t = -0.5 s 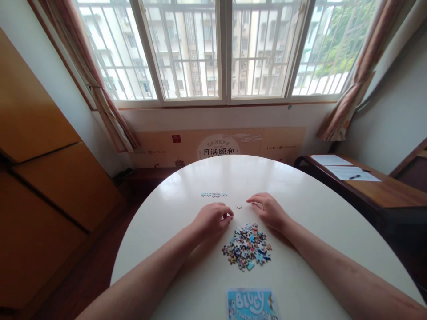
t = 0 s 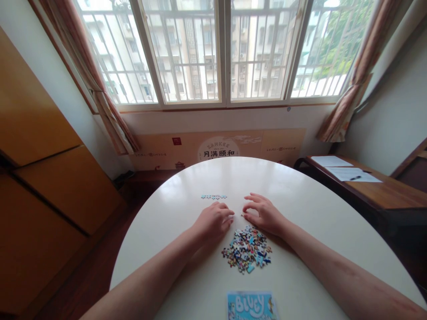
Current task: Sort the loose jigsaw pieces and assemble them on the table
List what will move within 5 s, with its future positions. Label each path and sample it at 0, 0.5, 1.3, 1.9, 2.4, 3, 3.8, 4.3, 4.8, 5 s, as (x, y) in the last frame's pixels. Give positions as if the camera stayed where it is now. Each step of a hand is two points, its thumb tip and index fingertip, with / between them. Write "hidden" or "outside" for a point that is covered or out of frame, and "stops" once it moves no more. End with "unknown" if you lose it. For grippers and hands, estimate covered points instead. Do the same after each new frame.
dark blue and purple jigsaw piece: (242, 214) (243, 213) (223, 207) (223, 203) stops
left hand: (232, 220)/(236, 217) (232, 220)/(236, 218) (224, 218)/(224, 218) (226, 218)/(223, 205) (226, 217)/(223, 203) (226, 217)/(223, 203) (227, 217)/(230, 210) (232, 226)/(243, 228) (233, 232)/(244, 232) (231, 231)/(247, 226)
right hand: (246, 216)/(244, 213) (249, 207)/(244, 207) (249, 212)/(244, 214) (250, 213)/(244, 217) (251, 213)/(246, 216) (251, 213)/(246, 216) (255, 219)/(249, 218) (258, 230)/(254, 230) (259, 229)/(257, 232) (261, 227)/(259, 230)

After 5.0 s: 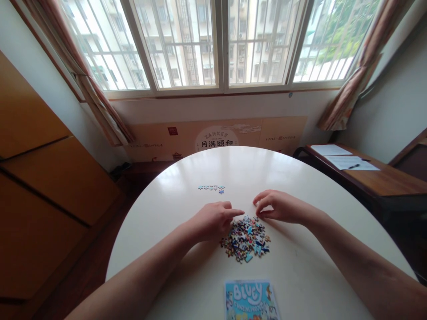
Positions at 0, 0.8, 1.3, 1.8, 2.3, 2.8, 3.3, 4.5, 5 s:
pink multicolored jigsaw piece: hidden (254, 218) (242, 201) (237, 204) (229, 198) (229, 201) (212, 191) (200, 199) (205, 194)
left hand: (228, 221)/(244, 216) (228, 222)/(246, 219) (235, 205)/(235, 200) (238, 204)/(235, 206) (228, 196)/(225, 199) (226, 203)/(226, 198) (209, 193)/(212, 194) (198, 200)/(200, 200) (202, 194)/(203, 195)
right hand: (259, 217)/(257, 220) (259, 217)/(255, 220) (249, 203)/(244, 204) (243, 208)/(239, 208) (254, 206)/(247, 207) (261, 219)/(255, 224) (261, 212)/(256, 215) (259, 198)/(256, 200) (259, 199)/(255, 200)

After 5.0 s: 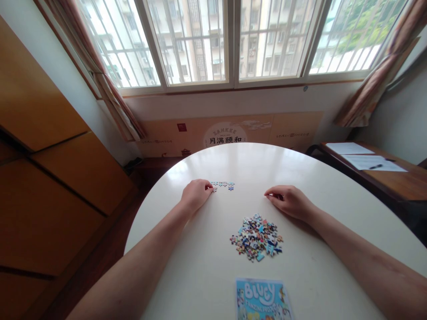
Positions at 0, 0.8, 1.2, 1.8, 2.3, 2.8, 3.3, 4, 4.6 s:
turquoise patterned jigsaw piece: (260, 257) (261, 255) (268, 262) (271, 265) (274, 276) (250, 201) (203, 186) (208, 189) (210, 189)
left hand: (212, 189)/(212, 191) (217, 188)/(218, 188) (222, 191)/(223, 191) (223, 189)/(225, 190) (229, 194)/(231, 196) (252, 206)/(251, 205) (205, 186)/(202, 185) (209, 189)/(204, 191) (208, 187)/(201, 177)
right hand: (270, 197)/(266, 198) (276, 250)/(270, 262) (284, 263)/(278, 274) (282, 266)/(276, 270) (283, 275)/(278, 281) (252, 206)/(253, 204) (270, 188)/(268, 189) (266, 192)/(265, 193) (265, 193)/(264, 194)

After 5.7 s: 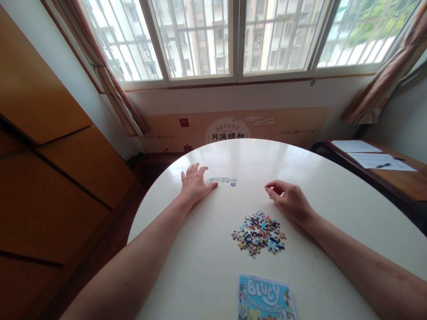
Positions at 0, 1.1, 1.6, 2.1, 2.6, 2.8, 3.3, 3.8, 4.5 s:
light blue jigsaw piece: hidden hidden hidden hidden hidden hidden hidden (247, 231) (235, 222)
left hand: (216, 183)/(208, 169) (215, 186)/(217, 184) (214, 186)/(216, 184) (235, 204)/(234, 207) (233, 220)/(244, 228) (228, 217)/(241, 227) (231, 218)/(245, 227) (236, 224)/(251, 231) (234, 220)/(232, 216)
right hand: (267, 190)/(266, 191) (266, 190)/(265, 191) (266, 190)/(265, 191) (274, 222)/(260, 224) (272, 228)/(262, 231) (272, 228)/(262, 230) (264, 204)/(266, 210) (268, 194)/(270, 200) (267, 194)/(269, 200)

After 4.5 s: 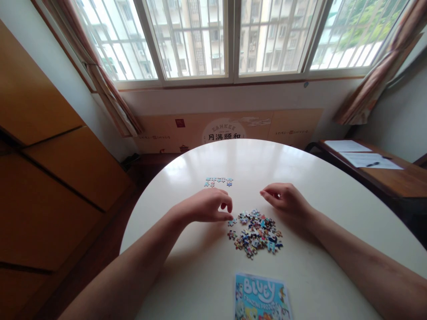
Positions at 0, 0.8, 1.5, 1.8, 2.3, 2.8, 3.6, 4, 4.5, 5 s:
light blue jigsaw piece: (232, 222) (224, 214) (220, 189) (221, 190) (220, 189) (220, 189) (219, 186) stops
left hand: (230, 219)/(228, 216) (220, 214)/(226, 216) (211, 189)/(213, 188) (218, 209)/(220, 192) (206, 200)/(211, 183) (204, 201)/(210, 183) (210, 202)/(217, 187) stops

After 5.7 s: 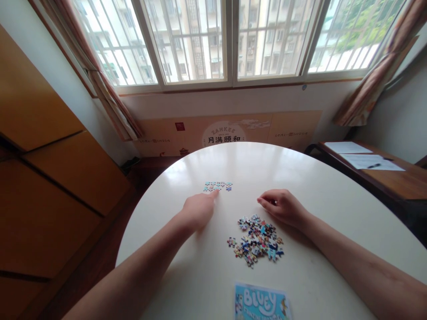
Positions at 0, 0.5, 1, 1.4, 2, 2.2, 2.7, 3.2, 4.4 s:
left hand: (211, 203)/(216, 191) (213, 203)/(217, 190) (218, 201)/(218, 185) (222, 199)/(219, 185) (223, 201)/(220, 186) (223, 201)/(220, 187) (224, 202)/(221, 189) (227, 203)/(224, 199) (230, 239)/(220, 231)
right hand: (260, 200)/(262, 207) (261, 201)/(262, 206) (258, 208)/(258, 212) (265, 258)/(255, 270) (265, 255)/(254, 265) (267, 259)/(260, 265) (269, 251)/(268, 262) (269, 256)/(267, 265) (267, 236)/(262, 243)

